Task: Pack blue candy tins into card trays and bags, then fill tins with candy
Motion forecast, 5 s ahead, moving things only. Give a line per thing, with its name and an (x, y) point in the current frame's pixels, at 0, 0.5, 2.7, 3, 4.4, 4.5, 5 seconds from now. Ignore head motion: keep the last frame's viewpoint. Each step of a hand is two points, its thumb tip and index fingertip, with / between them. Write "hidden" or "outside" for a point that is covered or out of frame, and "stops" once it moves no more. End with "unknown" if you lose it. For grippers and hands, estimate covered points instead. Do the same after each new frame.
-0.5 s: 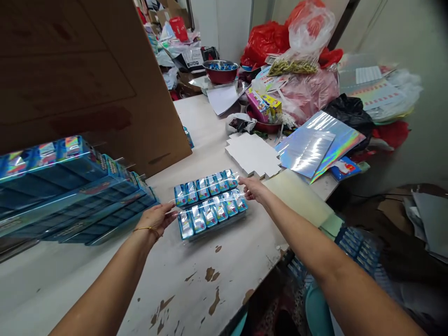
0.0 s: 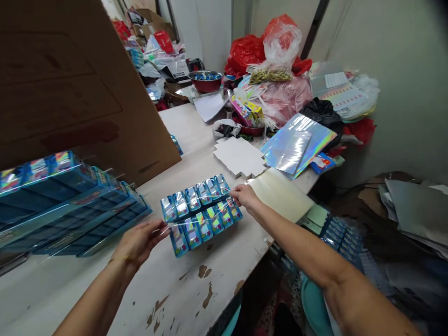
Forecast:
clear bag of blue candy tins: (201, 214) (316, 317) (339, 241) stops
stack of trays of blue tins: (63, 205) (63, 205) (63, 205) (63, 205) (33, 215) (45, 209) (156, 160)
left hand: (161, 222)/(160, 221) (291, 312)/(288, 315) (281, 288)/(274, 275) outside (30, 235)/(66, 225) (49, 228)/(78, 220) (133, 179)/(154, 178)
right hand: (230, 193)/(233, 194) (349, 273)/(354, 278) (324, 309)/(318, 305) (286, 328)/(281, 318) (135, 216)/(137, 199) (142, 212)/(140, 199) (191, 175)/(193, 172)

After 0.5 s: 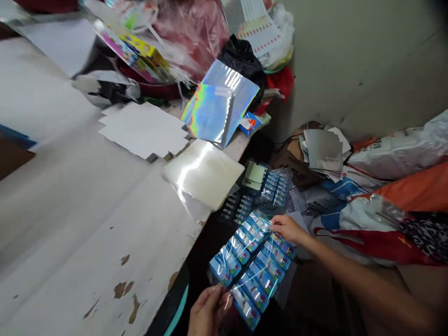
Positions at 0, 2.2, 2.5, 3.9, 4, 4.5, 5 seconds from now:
clear bag of blue candy tins: (252, 264) (276, 192) stops
left hand: (220, 286)/(218, 289) (224, 257)/(220, 247) outside unknown
right hand: (269, 227)/(271, 230) (263, 249)/(260, 246) (228, 287)/(225, 281) outside outside (43, 182)/(49, 175) (57, 163)/(66, 147)

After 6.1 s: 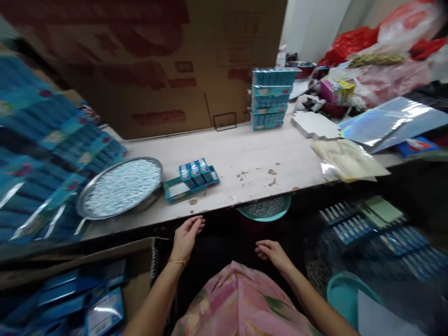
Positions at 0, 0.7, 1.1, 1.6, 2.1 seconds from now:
card tray with three blue tins: (191, 181) (200, 178) (215, 157) (262, 42) (271, 53)
left hand: (199, 220)/(199, 217) (178, 191)/(179, 190) (196, 166)/(196, 163) (239, 60)/(241, 58) (248, 70)/(244, 72)
right hand: (256, 246)/(253, 245) (228, 170)/(230, 168) (236, 152)/(237, 150) (286, 39)/(283, 44) (294, 61)/(295, 61)

